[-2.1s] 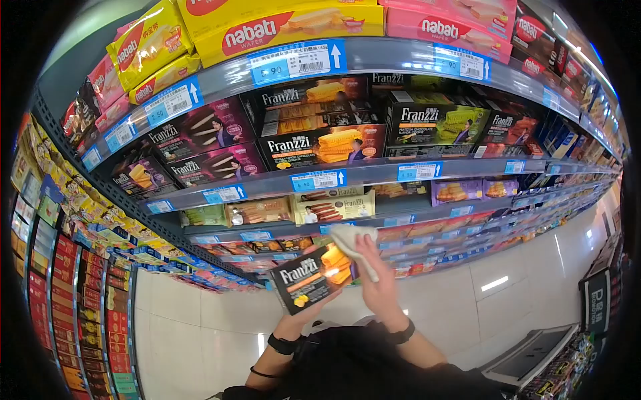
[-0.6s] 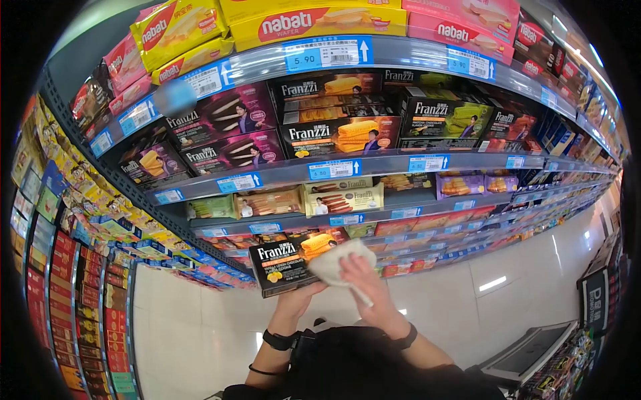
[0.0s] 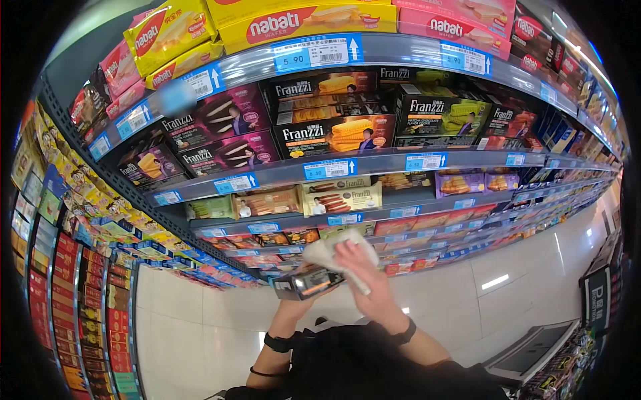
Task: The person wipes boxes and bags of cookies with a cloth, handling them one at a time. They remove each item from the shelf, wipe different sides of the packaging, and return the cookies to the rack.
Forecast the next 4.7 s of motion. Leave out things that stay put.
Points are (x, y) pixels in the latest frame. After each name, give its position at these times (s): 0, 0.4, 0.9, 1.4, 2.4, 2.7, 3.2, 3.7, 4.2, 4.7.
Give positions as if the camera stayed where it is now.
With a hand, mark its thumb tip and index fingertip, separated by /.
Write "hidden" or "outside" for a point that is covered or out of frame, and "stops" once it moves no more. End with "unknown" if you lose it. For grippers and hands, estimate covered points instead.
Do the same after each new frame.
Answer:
white cleaning cloth: (337, 252) (349, 244) (347, 241) (333, 254) (345, 255) (313, 266) (320, 263) (310, 280) (304, 285) (349, 255)
black and orange Franzzi cookie box: (312, 279) (312, 277) (304, 273) (295, 266) (310, 271) (311, 275) (310, 275) (305, 265) stops
left hand: (332, 288)/(324, 263) (318, 282)/(309, 254) (320, 276)/(314, 256) (317, 275)/(310, 259) (334, 296)/(325, 263) (334, 291)/(324, 267) (330, 289)/(322, 268) (314, 279)/(318, 265) (326, 287)/(316, 263) (330, 285)/(316, 250)
right hand: (348, 277)/(336, 258) (362, 267)/(350, 247) (361, 262)/(352, 245) (348, 280)/(337, 265) (356, 282)/(340, 257) (338, 293)/(317, 275) (338, 287)/(322, 270) (332, 302)/(312, 289) (323, 311)/(302, 303) (358, 282)/(349, 264)

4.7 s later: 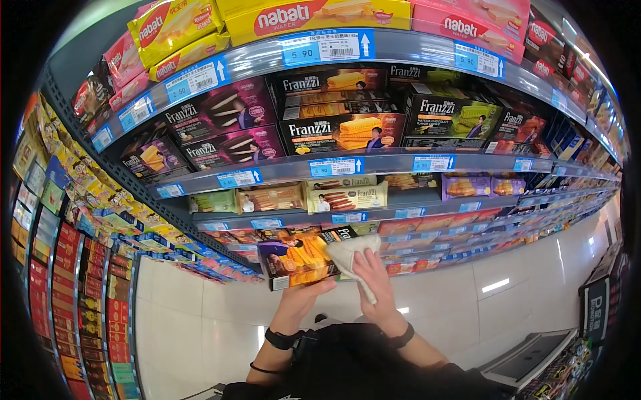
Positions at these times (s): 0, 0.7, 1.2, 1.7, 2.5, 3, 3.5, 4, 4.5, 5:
white cleaning cloth: (353, 256) (349, 250) (352, 249) (345, 256) (328, 278) (398, 236) (359, 256) (359, 285) (375, 263) (400, 210)
black and orange Franzzi cookie box: (306, 259) (321, 278) (308, 269) (307, 278) (309, 268) (310, 261) (304, 258) (285, 246) (329, 227) (358, 155)
left hand: (332, 286)/(319, 249) (330, 284)/(325, 260) (324, 281)/(315, 261) (324, 286)/(312, 263) (322, 281)/(316, 264) (300, 268)/(310, 255) (283, 259)/(305, 244) (236, 257)/(280, 232) (256, 240)/(299, 212) (275, 182)/(276, 161)
right hand: (360, 283)/(352, 265) (358, 276)/(351, 255) (361, 263)/(356, 246) (353, 275)/(347, 259) (339, 304)/(320, 288) (404, 251)/(403, 237) (366, 275)/(366, 256) (372, 283)/(362, 275) (389, 270)/(380, 262) (419, 219)/(415, 206)

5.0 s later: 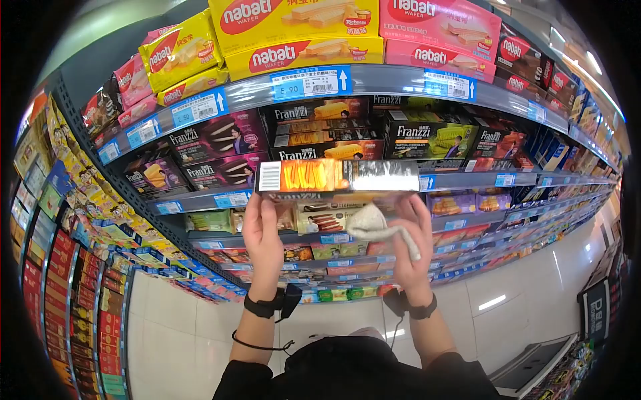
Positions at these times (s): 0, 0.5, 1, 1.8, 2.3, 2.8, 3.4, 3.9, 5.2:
white cleaning cloth: (377, 226) (382, 185) (373, 177) (352, 173) (346, 180) (352, 182) (343, 191) (249, 203) (226, 214)
black and orange Franzzi cookie box: (339, 178) (339, 147) (329, 127) (326, 126) stops
left hand: (266, 202)/(267, 183) (275, 180)/(264, 159) (273, 173)/(265, 148) (280, 166)/(268, 139) (292, 172)/(278, 145) (304, 173)/(279, 145) (278, 181)/(244, 155) (184, 174)/(161, 154) (213, 198)/(216, 183)
right hand: (395, 233)/(390, 222) (402, 189)/(396, 177) (393, 177)/(382, 168) (373, 175)/(366, 165) (366, 181)/(361, 174) (371, 181)/(365, 173) (360, 191)/(351, 181) (259, 198)/(258, 184) (228, 209)/(243, 171)

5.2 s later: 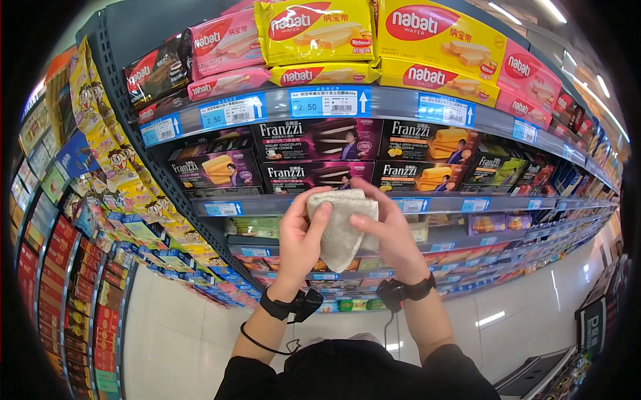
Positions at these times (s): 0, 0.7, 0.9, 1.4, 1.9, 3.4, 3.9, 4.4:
white cleaning cloth: (340, 225) (363, 197) (363, 190) (357, 193) (376, 237) (324, 305) (309, 311) (303, 309)
black and magenta Franzzi cookie box: (317, 140) (317, 140) (317, 140) (319, 144) (326, 190) (343, 283) (324, 284) (322, 279)
left hand: (330, 206)/(329, 189) (285, 160)/(266, 131) (284, 149)/(267, 120) (284, 163)/(264, 134) (303, 232)/(244, 184) (340, 314)/(327, 284) (304, 314)/(308, 306) (304, 320)/(306, 305)
right hand: (349, 221)/(354, 180) (372, 198)/(369, 178) (371, 193)/(371, 171) (363, 194)/(363, 172) (384, 238)/(385, 215) (343, 319)/(322, 312) (324, 328)/(304, 327) (316, 330)/(297, 328)

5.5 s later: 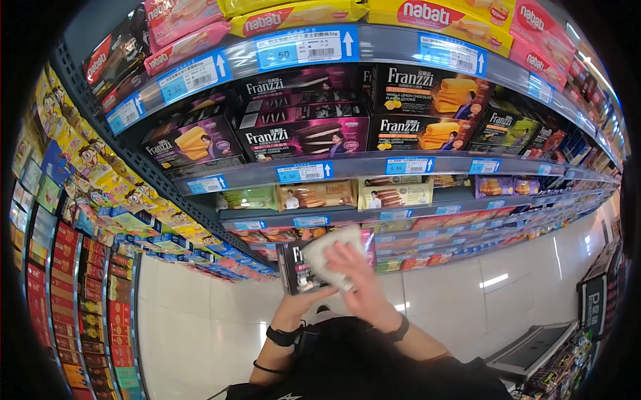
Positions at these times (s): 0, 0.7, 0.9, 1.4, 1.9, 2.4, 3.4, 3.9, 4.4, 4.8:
white cleaning cloth: (330, 255) (328, 256) (347, 244) (347, 241) (365, 240) (372, 243) (347, 242) (348, 237) (364, 240) (395, 237)
black and magenta Franzzi cookie box: (322, 262) (304, 263) (306, 264) (302, 266) (305, 267) (300, 255) (307, 268) (311, 270) (320, 263) (340, 264)
left hand: (330, 287)/(319, 254) (310, 275)/(303, 251) (313, 282)/(302, 257) (310, 279)/(292, 257) (314, 279)/(292, 256) (299, 262)/(289, 241) (322, 278)/(319, 262) (335, 259)/(324, 236) (340, 289)/(327, 258) (370, 287)/(362, 262)
right hand: (342, 285)/(323, 271) (346, 278)/(327, 268) (356, 267)/(342, 247) (355, 261)/(348, 243) (370, 253)/(367, 237) (377, 250)/(374, 234) (352, 267)/(340, 247) (356, 261)/(344, 239) (370, 257)/(363, 242) (394, 256)/(391, 240)

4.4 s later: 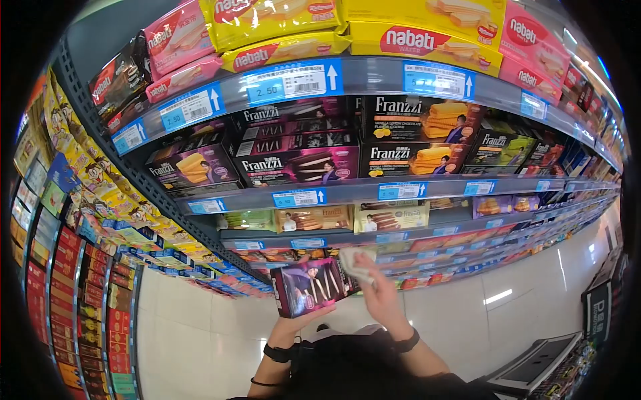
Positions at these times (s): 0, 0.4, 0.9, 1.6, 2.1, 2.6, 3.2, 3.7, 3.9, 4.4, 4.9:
white cleaning cloth: (357, 264) (386, 261) (369, 301) (330, 289) (313, 270) (276, 305) (304, 290) (330, 286) (317, 282) (279, 286) (327, 275)
black and magenta Franzzi cookie box: (314, 285) (333, 286) (359, 290) (312, 291) (281, 283) (274, 284) (265, 287) (269, 286) (286, 287) (294, 305) (273, 288)
left hand: (333, 310)/(321, 280) (362, 308)/(354, 284) (364, 296)/(349, 282) (308, 289)/(308, 276) (297, 294)/(294, 276) (263, 296)/(285, 279) (239, 286)/(272, 270) (267, 308)/(276, 280) (297, 317)/(291, 286) (298, 330)/(287, 280) (282, 322)/(276, 288)
right hand: (362, 280)/(356, 265) (386, 280)/(382, 264) (389, 322)/(369, 315) (345, 317)/(324, 310) (315, 295)/(302, 277) (294, 324)/(274, 314) (308, 320)/(292, 301) (341, 301)/(334, 282) (329, 304)/(316, 288) (295, 310)/(286, 303) (341, 283)/(327, 270)

